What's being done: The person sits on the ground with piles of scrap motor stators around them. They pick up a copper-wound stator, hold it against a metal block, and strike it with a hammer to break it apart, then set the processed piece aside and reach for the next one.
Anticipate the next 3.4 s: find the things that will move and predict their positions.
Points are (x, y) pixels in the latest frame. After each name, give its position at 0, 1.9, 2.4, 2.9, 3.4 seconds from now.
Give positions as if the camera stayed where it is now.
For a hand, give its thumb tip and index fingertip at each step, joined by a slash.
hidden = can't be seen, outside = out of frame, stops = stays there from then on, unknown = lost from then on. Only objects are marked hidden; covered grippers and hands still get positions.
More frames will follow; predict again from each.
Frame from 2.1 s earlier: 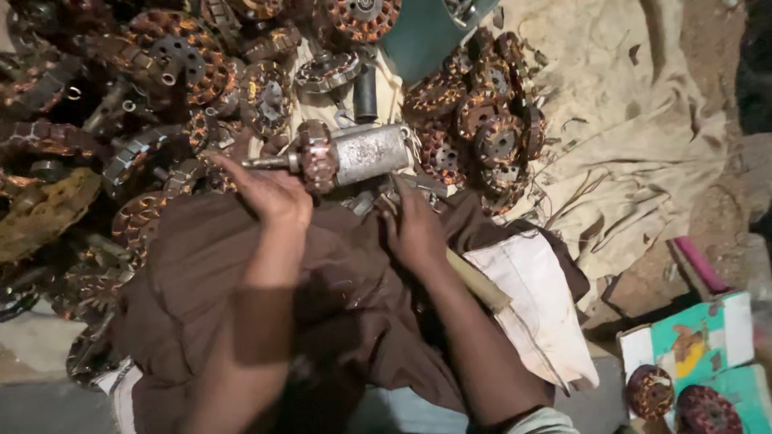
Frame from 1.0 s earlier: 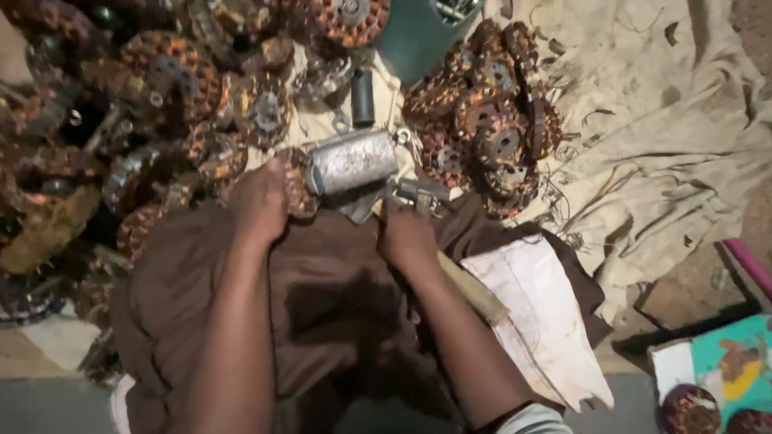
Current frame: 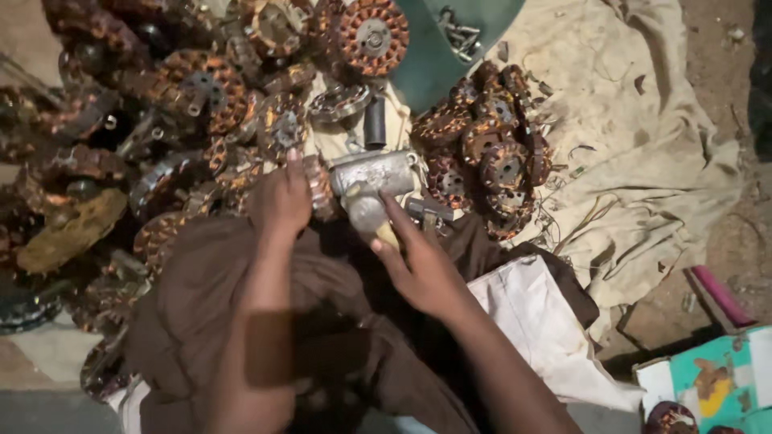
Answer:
copper-wound stator with shaft: (317, 188) (347, 178) (355, 178) (351, 176) (364, 179)
large wooden-handled hammer: (396, 245) (427, 224) (478, 236) (420, 212) (445, 209)
left hand: (293, 151)/(295, 180) (332, 152)/(333, 162) (330, 150)/(329, 173) (329, 151)/(328, 160) (342, 166)/(337, 155)
right hand: (377, 246)/(385, 196) (416, 209)/(419, 176) (464, 215)/(480, 180) (395, 201)/(409, 158) (426, 198)/(440, 160)

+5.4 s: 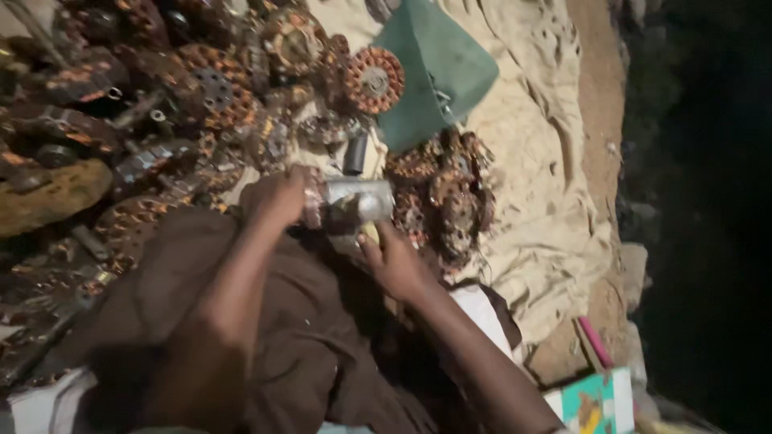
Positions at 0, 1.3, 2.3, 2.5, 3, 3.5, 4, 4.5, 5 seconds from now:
copper-wound stator with shaft: (311, 198) (309, 198) (293, 154) (303, 148) (292, 157) (273, 207) (287, 195) (287, 190) (291, 186)
large wooden-handled hammer: (380, 247) (416, 278) (321, 233) (321, 233) (321, 233) (321, 233) (344, 240) (361, 245) (415, 263)
silver metal block: (358, 198) (358, 198) (358, 203) (378, 200) (343, 211) (335, 209) (337, 204) (352, 198) (352, 198)
left hand: (304, 182)/(300, 177) (300, 175)/(296, 174) (255, 128)/(263, 116) (271, 129)/(284, 129) (267, 125)/(281, 131) (270, 158)/(267, 190) (279, 162)/(272, 179) (286, 152)/(269, 183) (291, 145)/(278, 171)
right hand: (376, 240)/(387, 223) (407, 258)/(414, 227) (364, 171)/(363, 187) (371, 181)/(373, 193) (361, 231)/(332, 189) (370, 256)/(376, 235) (312, 237)/(330, 179) (345, 246)/(354, 238) (410, 251)/(408, 245)

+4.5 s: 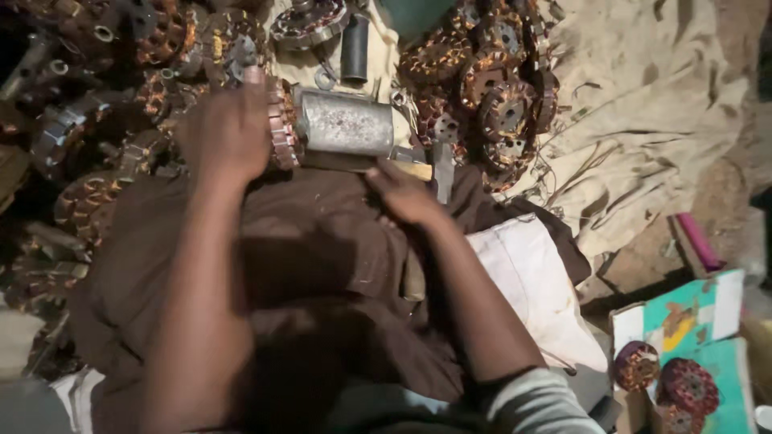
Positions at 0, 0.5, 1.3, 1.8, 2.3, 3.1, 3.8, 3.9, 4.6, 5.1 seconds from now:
copper-wound stator with shaft: (281, 123) (287, 115) (315, 112) (292, 119) (294, 119) (339, 108) (351, 109) (355, 108) (317, 122) (346, 117)
large wooden-handled hammer: (392, 168) (455, 183) (404, 180) (411, 146) (508, 109) (415, 152) (591, 122) (474, 143) (387, 187) (397, 162)
left hand: (262, 75)/(261, 118) (268, 62)/(270, 99) (294, 67)/(295, 92) (276, 97)/(281, 92) (274, 92)/(280, 89) (312, 70)/(316, 81) (331, 68)/(332, 83) (336, 78)/(337, 76) (308, 92)/(312, 103) (318, 65)/(326, 99)
right hand: (372, 173)/(384, 159) (446, 171)/(444, 163) (381, 164)/(398, 102) (397, 138)/(403, 86) (431, 132)/(446, 92) (389, 145)/(391, 81) (569, 71)/outside (456, 134)/(458, 83) (378, 178)/(381, 133) (404, 148)/(409, 115)

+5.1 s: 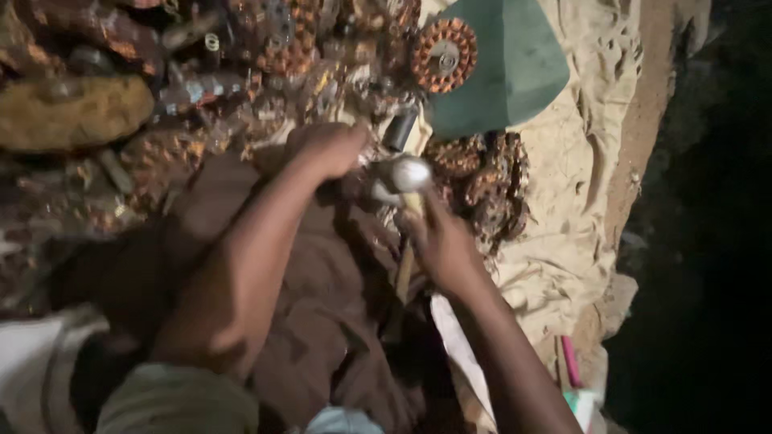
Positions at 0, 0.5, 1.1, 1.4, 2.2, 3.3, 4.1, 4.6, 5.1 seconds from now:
copper-wound stator with shaft: (359, 169) (364, 169) (351, 157) (346, 160) (318, 112) (346, 165) (429, 266) (327, 180) (323, 160)
large wooden-handled hammer: (422, 223) (440, 220) (509, 270) (508, 274) (487, 267) (487, 267) (487, 267) (487, 267) (456, 281)
left hand: (359, 122)/(346, 147) (360, 125)/(349, 151) (353, 178)/(350, 159) (325, 171)/(333, 153) (301, 148)/(313, 121) (348, 208)/(366, 180) (427, 235)/(426, 214) (261, 112)/(286, 132) (243, 100)/(278, 114)
right hand: (434, 214)/(440, 192) (455, 219)/(467, 189) (509, 238)/(521, 213) (508, 249)/(534, 230) (404, 249)/(413, 227) (398, 261)/(430, 219) (471, 263)/(429, 229) (445, 265)/(468, 232) (456, 250)/(469, 248)

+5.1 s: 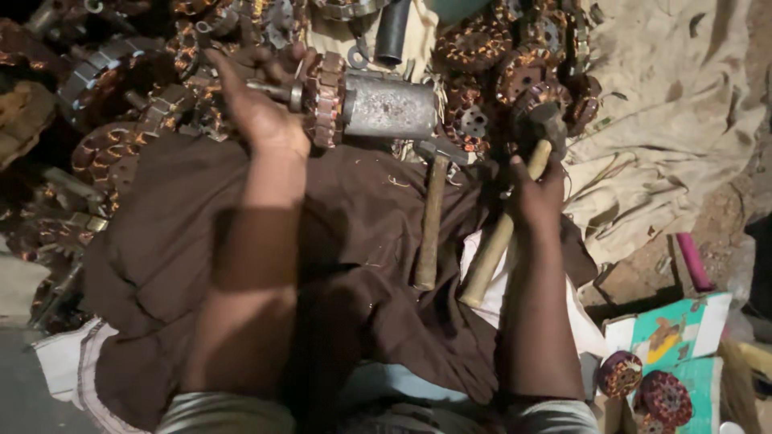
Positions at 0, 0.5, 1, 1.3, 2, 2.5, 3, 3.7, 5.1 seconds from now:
copper-wound stator with shaft: (323, 100) (318, 86) (311, 81) (308, 104) (318, 104) (369, 97) (359, 93) (364, 99) (368, 95)
large wooden-handled hammer: (516, 199) (519, 199) (513, 196) (539, 193) (437, 157) (442, 198) (472, 175) (493, 170) (465, 165)
left hand: (213, 60)/(257, 62) (195, 45)/(237, 53) (189, 41)/(233, 36) (188, 61)/(233, 70) (234, 61)/(262, 73) (255, 79)/(273, 53) (262, 60)/(292, 72) (222, 61)/(277, 77) (245, 48)/(284, 61)
right hand: (513, 162)/(531, 155) (516, 163)/(578, 146) (511, 165)/(557, 148) (529, 169)/(572, 133) (405, 134)/(421, 84) (428, 150)/(437, 98) (463, 137)/(470, 89) (455, 136)/(484, 63) (445, 159)/(438, 117)

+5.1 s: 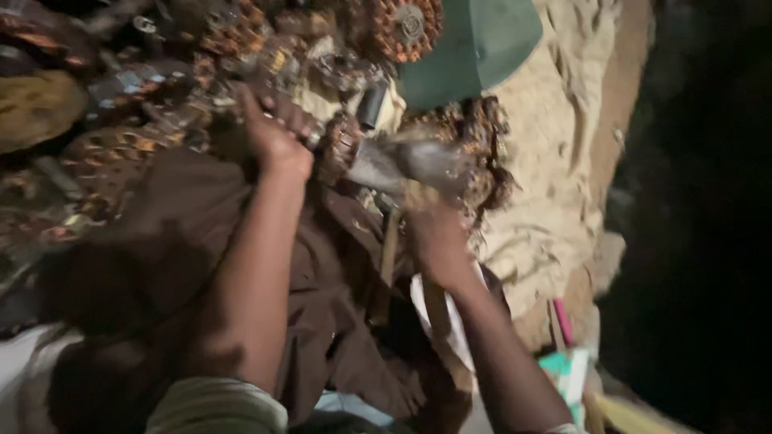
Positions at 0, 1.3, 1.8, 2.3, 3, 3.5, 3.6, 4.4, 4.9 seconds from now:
copper-wound stator with shaft: (338, 148) (335, 143) (327, 143) (327, 142) (335, 144) (332, 136) (339, 135) (345, 137) (346, 134)
large wooden-handled hammer: (428, 217) (423, 232) (401, 232) (405, 219) (410, 223) (413, 230) (489, 213) (599, 258) (642, 264)
left hand: (234, 85)/(266, 104) (237, 79)/(262, 102) (233, 84)/(265, 78) (238, 78)/(261, 101) (232, 82)/(262, 103) (232, 79)/(266, 98) (234, 67)/(268, 88) (251, 75)/(275, 94) (251, 75)/(278, 96)
right hand: (407, 211)/(404, 177) (415, 223)/(418, 193) (395, 204)/(405, 173) (395, 210)/(395, 181) (396, 237)/(415, 176) (408, 231)/(424, 188) (461, 232)/(483, 189) (640, 255)/(677, 165) (693, 236)/(728, 154)

